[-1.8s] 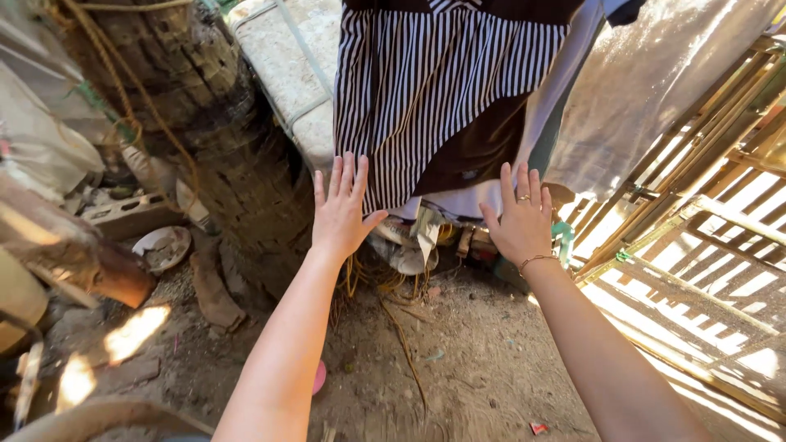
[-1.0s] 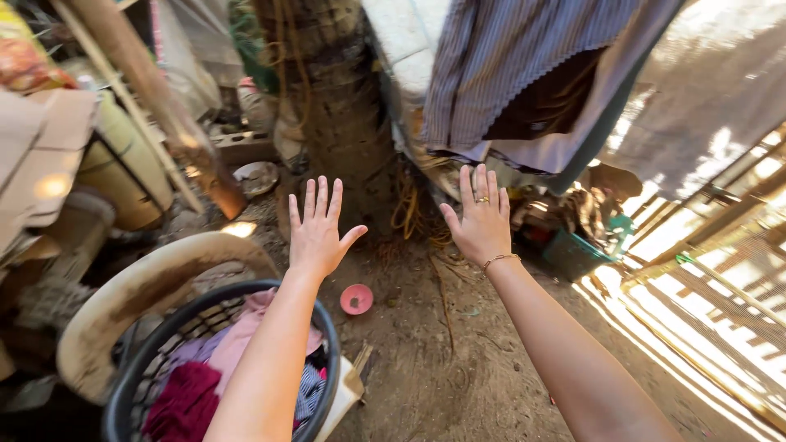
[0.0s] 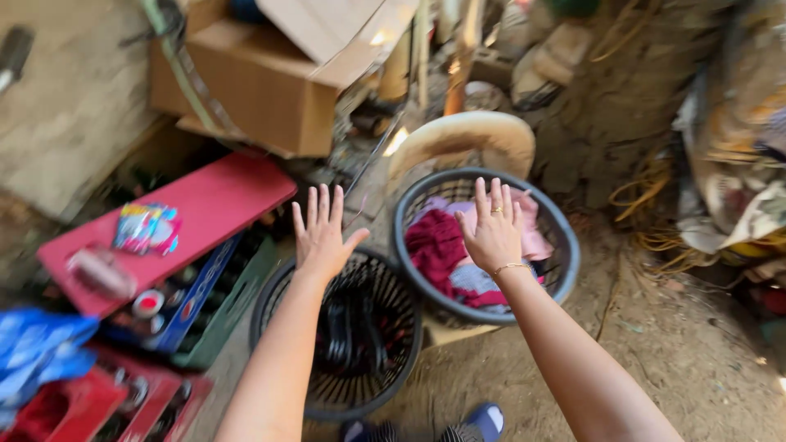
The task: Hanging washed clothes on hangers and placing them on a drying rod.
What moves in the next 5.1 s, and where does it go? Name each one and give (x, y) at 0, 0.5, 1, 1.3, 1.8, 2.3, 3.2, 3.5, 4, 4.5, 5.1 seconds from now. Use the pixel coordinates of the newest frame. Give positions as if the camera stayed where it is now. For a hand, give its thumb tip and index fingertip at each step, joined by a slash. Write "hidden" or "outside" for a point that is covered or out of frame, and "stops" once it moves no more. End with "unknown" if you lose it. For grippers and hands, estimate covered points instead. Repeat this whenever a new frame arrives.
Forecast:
black plastic hanger: hidden hidden hidden hidden (335, 320) (341, 313) (422, 264) (493, 259) (521, 271) (517, 253) (528, 226)
maroon tie-strap top: (436, 246) (436, 246) (436, 246) (436, 246) (436, 246) (436, 246) (436, 246) (436, 246) (441, 242) (472, 243) (485, 231)
left hand: (369, 232)/(339, 189) (306, 317)/(277, 293) (328, 344)/(311, 342) (347, 338)/(336, 344) (336, 332)/(342, 343) (317, 334)/(311, 324) (393, 264)/(395, 256) (464, 241)/(453, 252) (439, 256)/(425, 254) (498, 222)/(490, 219) (507, 232)/(511, 207)
right hand: (457, 215)/(479, 180) (360, 300)/(362, 270) (352, 344)/(353, 320) (352, 348)/(354, 328) (342, 335)/(349, 330) (367, 304)/(373, 315) (433, 272)/(439, 256) (498, 259)/(498, 245) (527, 268)/(521, 254) (517, 251)/(512, 225) (527, 219)/(524, 205)

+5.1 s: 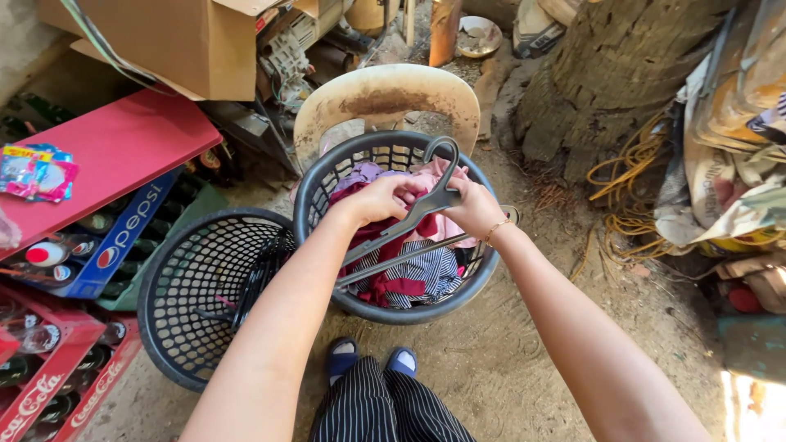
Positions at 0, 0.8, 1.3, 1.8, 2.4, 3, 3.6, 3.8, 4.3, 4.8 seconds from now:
black plastic hanger: (432, 216) (435, 231) (473, 233) (481, 197) (497, 163) (497, 134) (473, 95) (474, 60) (413, 90) (360, 138)
maroon tie-strap top: (391, 215) (394, 216) (394, 212) (389, 216) (393, 195) (400, 199) (387, 194) (376, 194) (364, 198) (350, 214)
left hand: (414, 219)/(428, 188) (379, 206)/(379, 191) (348, 159)/(336, 160) (345, 147)/(342, 156) (389, 93)/(401, 78) (427, 127)/(431, 104) (405, 70)/(400, 71) (395, 52)/(391, 53) (332, 80)/(330, 92) (279, 141)/(285, 140)
right hand: (431, 209)/(434, 190) (441, 229)/(447, 210) (477, 237)/(486, 220) (494, 196)/(505, 189) (504, 170)/(524, 152) (499, 140)/(521, 130) (475, 168)/(480, 149) (446, 192)/(450, 182) (410, 225)/(416, 222) (395, 233)/(393, 220)

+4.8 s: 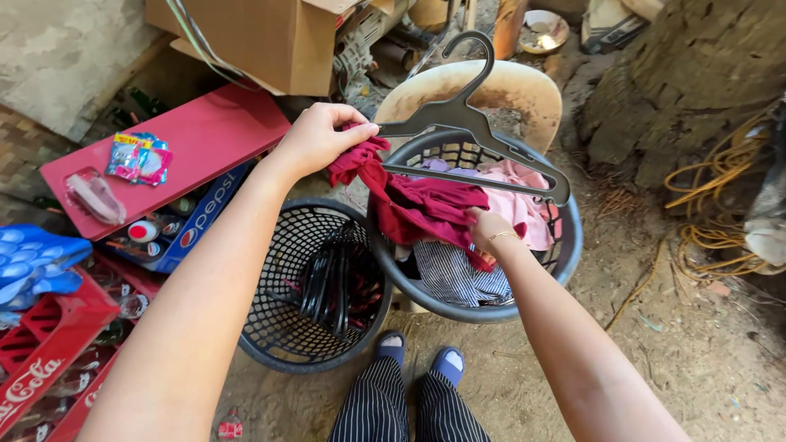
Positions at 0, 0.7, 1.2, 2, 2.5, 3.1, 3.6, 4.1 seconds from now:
black plastic hanger: (452, 130) (418, 135) (435, 55) (416, 96) (462, 94) (505, 61) (555, 72) (655, 66)
maroon tie-strap top: (424, 206) (416, 212) (433, 185) (432, 187) (433, 183) (440, 178) (465, 186) (512, 184)
left hand: (374, 131)/(378, 130) (358, 143)/(358, 141) (359, 75)/(363, 72) (342, 95)/(344, 89) (388, 87)/(388, 85) (423, 50)/(424, 50) (453, 44)/(428, 44) (556, 30)/(533, 35)
right hand: (462, 229)/(460, 216) (451, 216)/(458, 210) (542, 198)/(543, 198) (555, 156)/(561, 144) (526, 100)/(541, 89) (557, 50)/(556, 61) (597, 80)/(607, 83) (695, 82)/(704, 87)

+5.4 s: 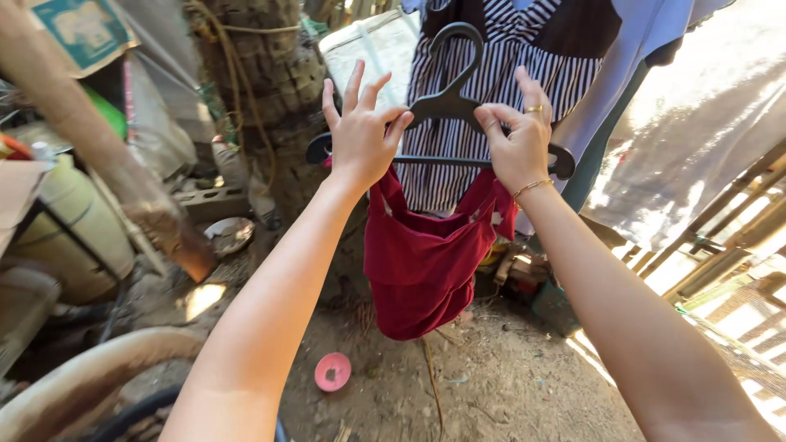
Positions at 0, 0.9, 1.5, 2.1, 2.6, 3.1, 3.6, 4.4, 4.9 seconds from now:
black plastic hanger: (442, 118) (497, 8) outside outside outside outside outside outside outside
maroon tie-strap top: (424, 260) (457, 159) (481, 123) (497, 70) (496, 64) (490, 64) (502, 60) (498, 68) (480, 70)
left hand: (413, 115)/(410, 120) (467, 9)/(465, 6) outside outside outside outside outside (482, 7)/(474, 2) (439, 5)/(422, 9)
right hand: (479, 110)/(475, 111) (531, 10)/(532, 10) outside outside outside outside outside (563, 24)/(571, 10) (570, 47)/(580, 55)

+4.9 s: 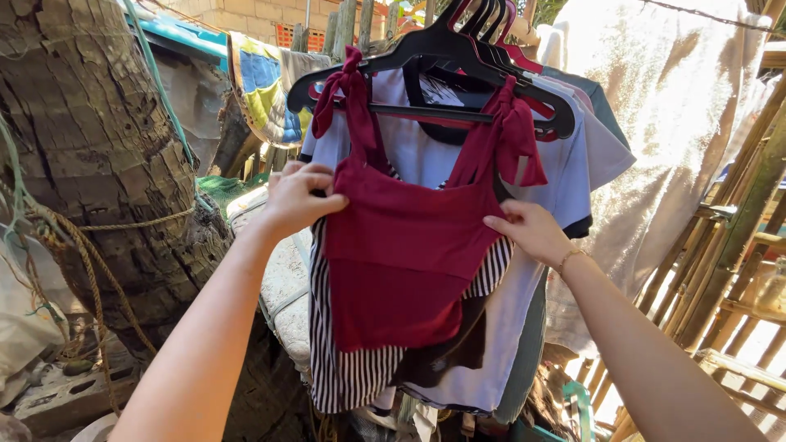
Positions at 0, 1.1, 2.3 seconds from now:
maroon tie-strap top: (405, 252) (405, 251) (428, 252)
left hand: (349, 201)/(330, 203) (343, 195)/(328, 191) (379, 267)/(380, 219)
right hand: (490, 221)/(501, 224) (486, 233)/(495, 228) (459, 267)/(479, 220)

